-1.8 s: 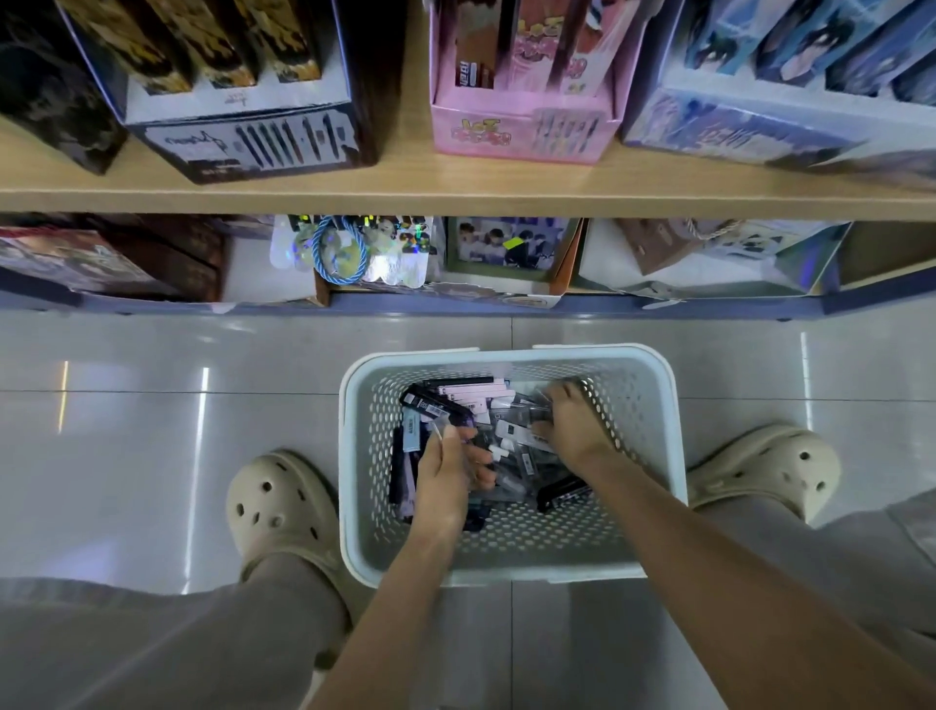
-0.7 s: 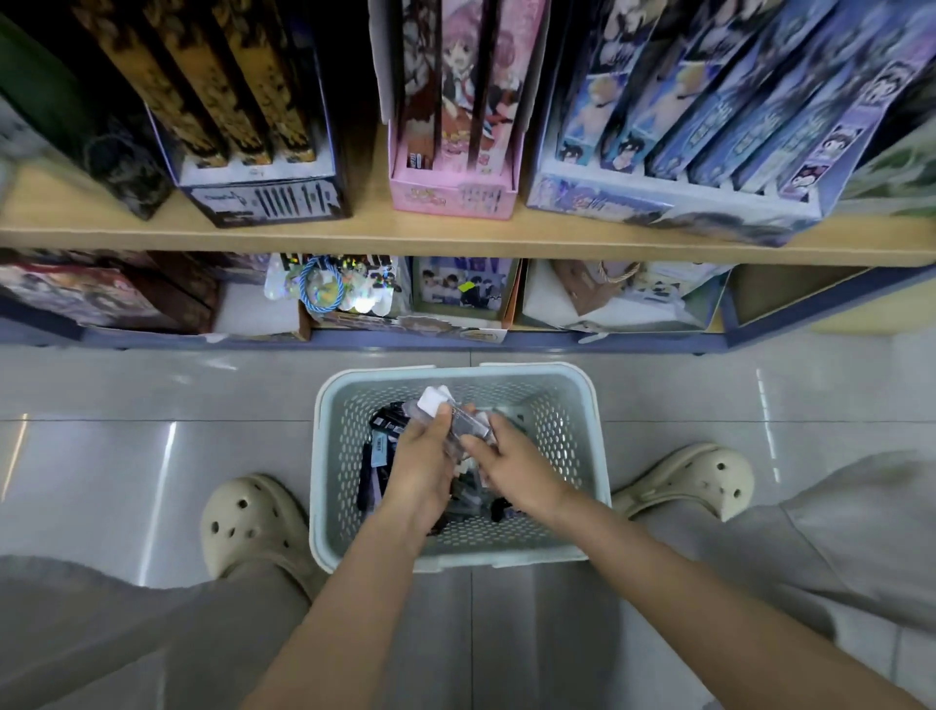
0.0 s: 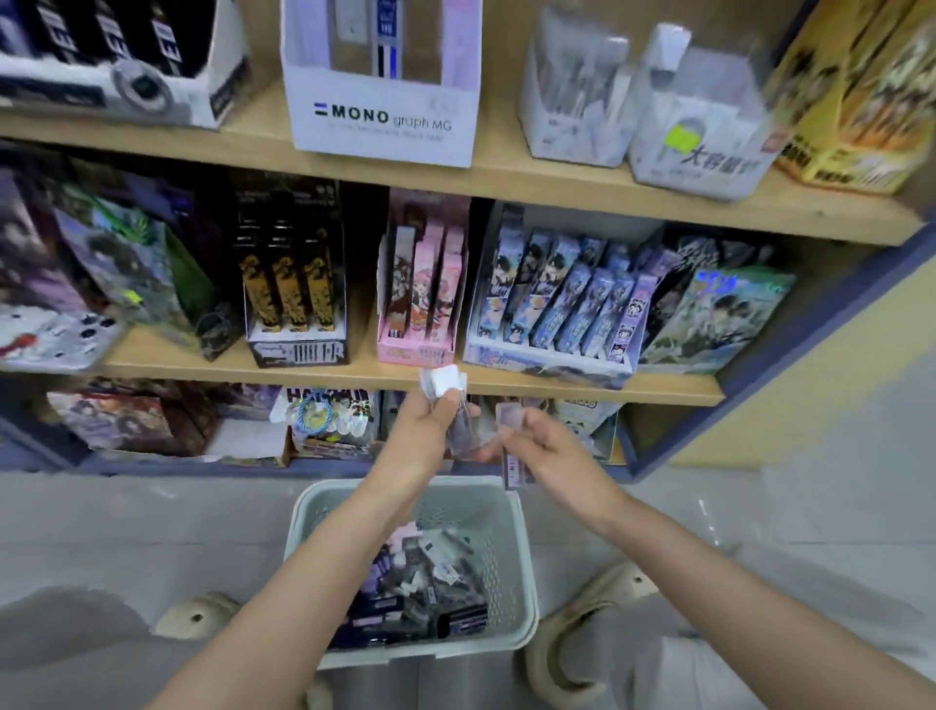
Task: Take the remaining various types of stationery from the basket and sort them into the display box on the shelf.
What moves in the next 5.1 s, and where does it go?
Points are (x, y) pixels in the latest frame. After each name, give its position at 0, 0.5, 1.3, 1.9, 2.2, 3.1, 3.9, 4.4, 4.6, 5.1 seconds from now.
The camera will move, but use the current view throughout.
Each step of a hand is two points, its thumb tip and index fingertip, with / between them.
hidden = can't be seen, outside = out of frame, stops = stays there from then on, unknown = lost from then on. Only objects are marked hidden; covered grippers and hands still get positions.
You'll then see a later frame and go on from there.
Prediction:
clear slim lead case: (510, 447) (624, 80) outside (615, 19) hidden hidden hidden hidden hidden hidden
white-capped lead case: (456, 405) (468, 271) (476, 237) (488, 244) (494, 250) (677, 6) (672, 56) (670, 37) stops
white-capped lead case: hidden hidden hidden hidden hidden (511, 252) (517, 243) (521, 237) (527, 226) (725, 2)
clear slim lead case: (429, 388) (437, 243) (443, 209) (458, 217) (463, 229) (482, 219) (491, 218) (478, 225) (477, 212) (490, 205)
left hand: (450, 385)/(464, 391) (470, 235)/(490, 234) (471, 201)/(493, 206) (487, 210)/(508, 210) (493, 220)/(510, 228) (510, 212)/(529, 216) (519, 215)/(543, 198) (510, 222)/(515, 225) (505, 203)/(521, 212) (494, 204)/(484, 225)
right hand: (493, 430)/(487, 441) (630, 61)/(641, 43) outside outside outside outside (675, 45)/(681, 27) (550, 147)/(542, 144) (532, 181)/(528, 168) outside

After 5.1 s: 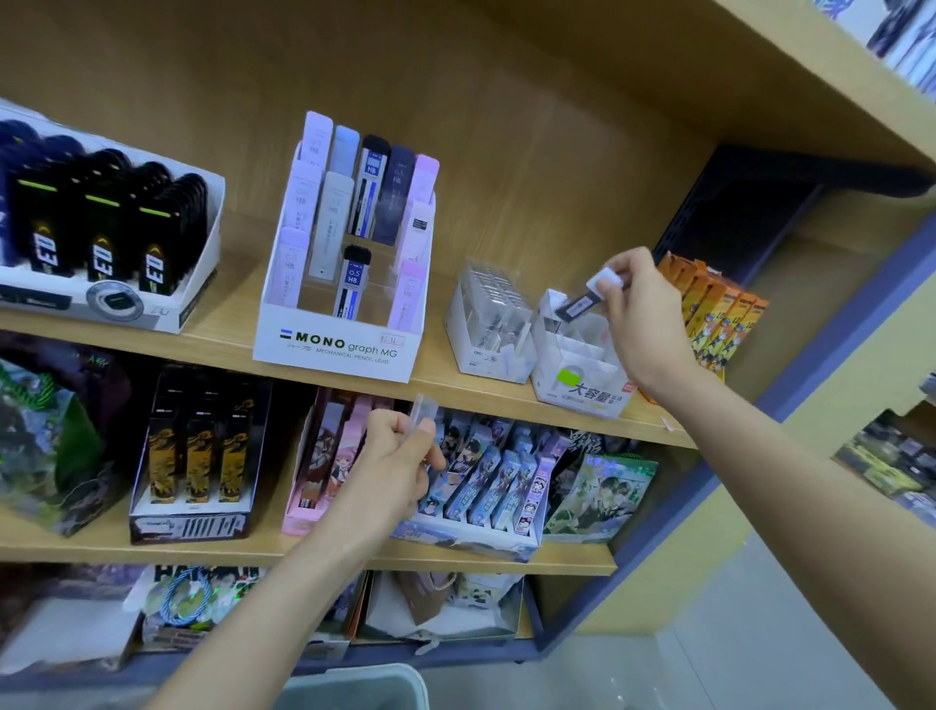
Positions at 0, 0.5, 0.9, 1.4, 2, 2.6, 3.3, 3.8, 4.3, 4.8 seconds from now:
white-capped lead case: (588, 296) (557, 315) (560, 316) (565, 317) (565, 317) (565, 317) (565, 317) hidden hidden hidden
clear slim lead case: (421, 419) (442, 424) (439, 431) (506, 412) (539, 292) (516, 291) hidden hidden hidden hidden
left hand: (425, 417)/(415, 436) (443, 422)/(438, 441) (430, 420)/(439, 442) (495, 414)/(497, 415) (514, 318)/(524, 294) (517, 320)/(528, 291) (426, 491)/(424, 481) outside/(187, 697) outside/(166, 691) outside
right hand: (607, 273)/(602, 275) (559, 309)/(560, 297) (533, 324)/(527, 302) (540, 390)/(547, 390) (550, 262)/(554, 260) (514, 279)/(510, 275) (508, 450)/(512, 426) outside outside outside

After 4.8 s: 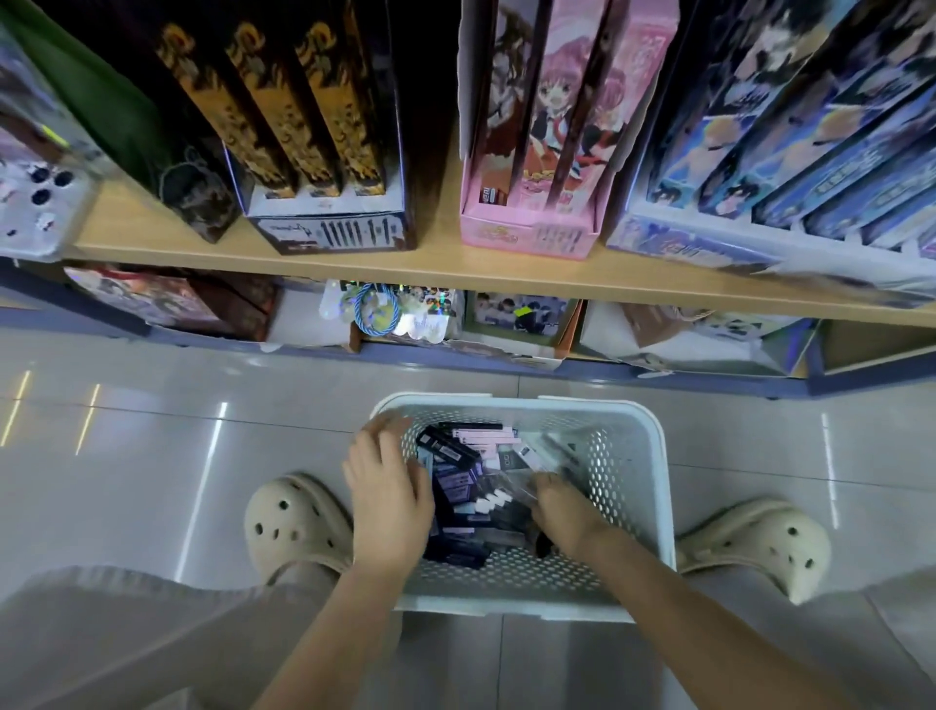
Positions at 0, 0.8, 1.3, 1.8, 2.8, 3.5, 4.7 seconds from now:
clear slim lead case: hidden (423, 482) (420, 486) (423, 493) (466, 448) hidden hidden
left hand: (410, 457)/(410, 421) (443, 483)/(453, 489) (442, 488)/(451, 490) (443, 503)/(448, 509) (509, 466)/(526, 449) unknown
right hand: (540, 497)/(524, 474) (514, 509)/(511, 467) (501, 524)/(511, 482) (513, 513)/(515, 502) (529, 471)/(518, 441) unknown

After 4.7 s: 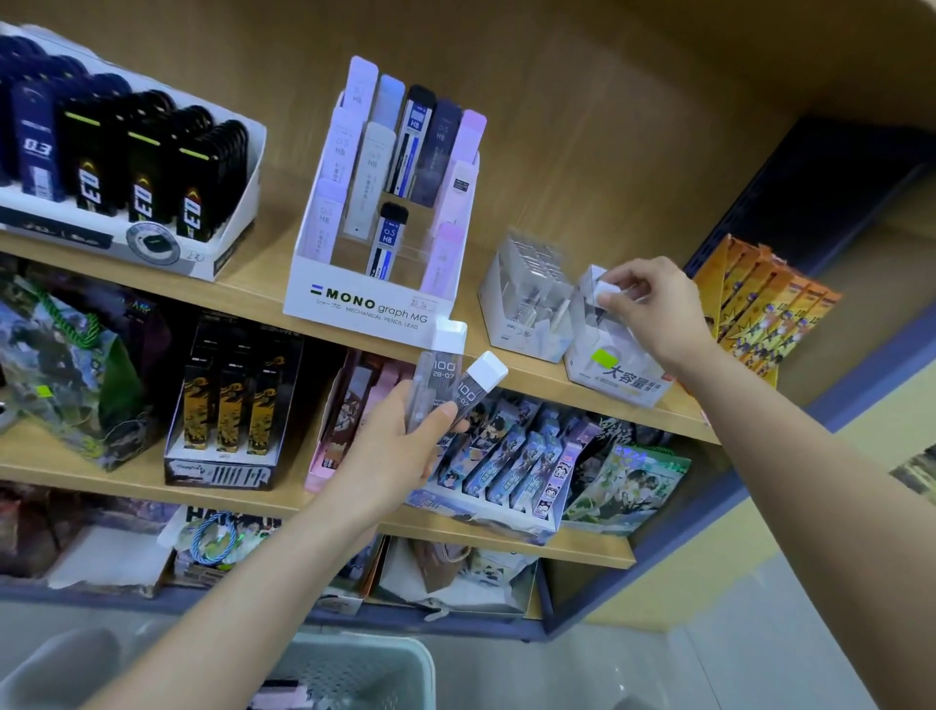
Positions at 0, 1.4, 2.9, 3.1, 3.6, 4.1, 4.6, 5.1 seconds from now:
white-capped lead case: (471, 388) (498, 390) (608, 293) (608, 293) (608, 293) hidden hidden hidden
white-capped lead case: (443, 366) (454, 365) (485, 377) (488, 378) (628, 301) (611, 298) (602, 305) (601, 305)
clear slim lead case: (420, 388) (430, 387) (448, 398) (450, 399) (452, 401) (444, 388) (446, 391) (438, 387)
left hand: (450, 400)/(459, 394) (462, 395)/(472, 407) (482, 408)/(499, 425) (486, 410)/(496, 437) (486, 410)/(477, 417) (459, 413)/(447, 411) (477, 396)/(482, 408) (451, 403)/(458, 406)
right hand: (598, 292)/(599, 283) (510, 364)/(512, 360) (618, 283)/(623, 263) (542, 323)/(541, 305) (636, 277)/(634, 273) (607, 283)/(613, 269) (601, 290)/(607, 281) (614, 299)/(617, 271)

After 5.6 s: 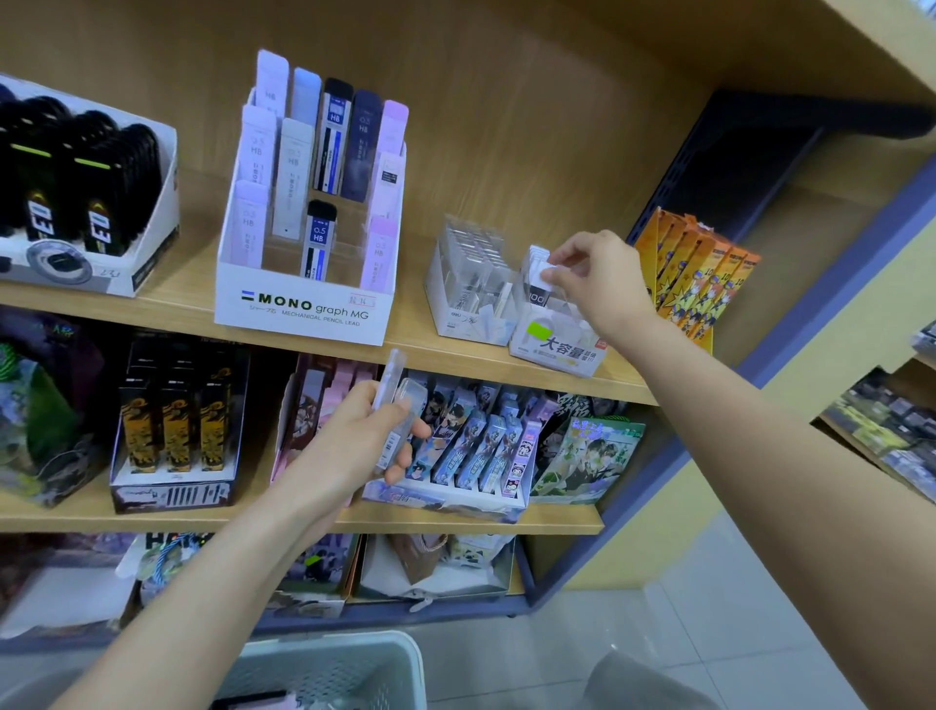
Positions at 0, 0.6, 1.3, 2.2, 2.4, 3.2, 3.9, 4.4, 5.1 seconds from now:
clear slim lead case: (401, 422) (414, 409) (556, 262) (498, 246) (496, 252) hidden hidden hidden hidden
clear slim lead case: (389, 381) (390, 380) (376, 372) (399, 366) (400, 364) (405, 379) (410, 378) (436, 387) (531, 238)
left hand: (405, 393)/(414, 393) (414, 387)/(431, 392) (393, 370)/(380, 398) (397, 370)/(417, 391) (399, 370)/(419, 389) (402, 385)/(422, 405) (407, 382)/(428, 403) (424, 387)/(447, 415) (498, 275)/(505, 243)
right hand: (545, 269)/(550, 263) (501, 294)/(490, 291) (567, 228)/(571, 222) (501, 240)/(498, 228) (501, 250)/(491, 244) (532, 279)/(529, 264) (541, 278)/(539, 256) (458, 357)/(450, 343) (552, 212)/(547, 209)

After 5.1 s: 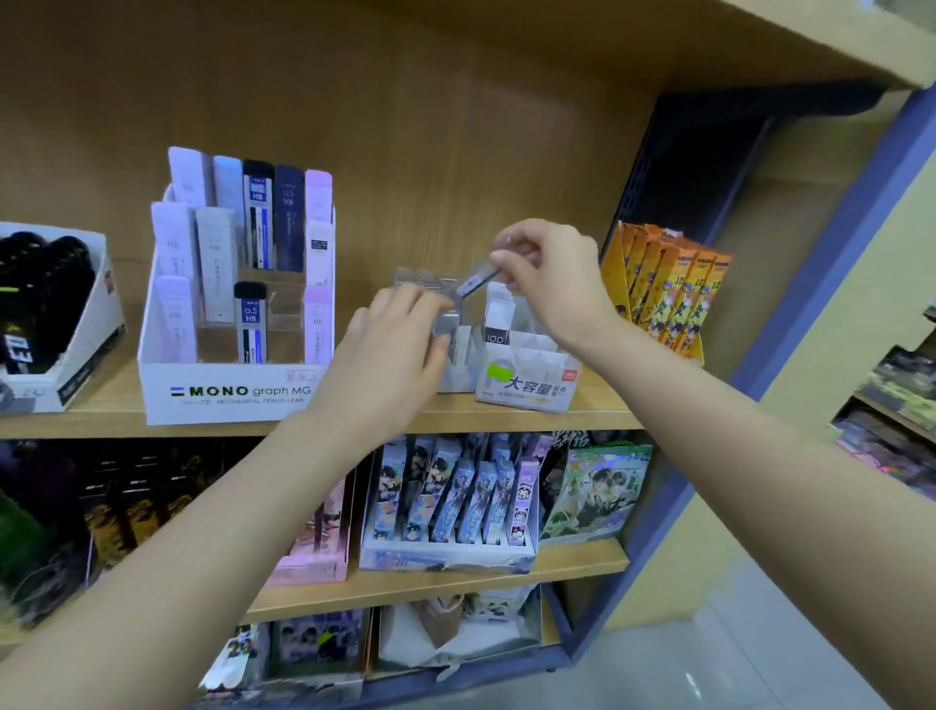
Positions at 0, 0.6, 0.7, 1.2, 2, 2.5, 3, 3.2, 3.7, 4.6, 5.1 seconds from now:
clear slim lead case: (480, 278) (457, 299) (455, 298) hidden hidden hidden hidden hidden hidden hidden hidden
left hand: (444, 324)/(450, 289) (444, 330)/(448, 296) (446, 327)/(452, 290) (357, 441)/(348, 421) outside outside outside outside outside outside outside
right hand: (496, 249)/(491, 246) (467, 298)/(454, 292) (466, 297)/(455, 286) (483, 358)/(484, 358) outside outside outside outside outside outside outside

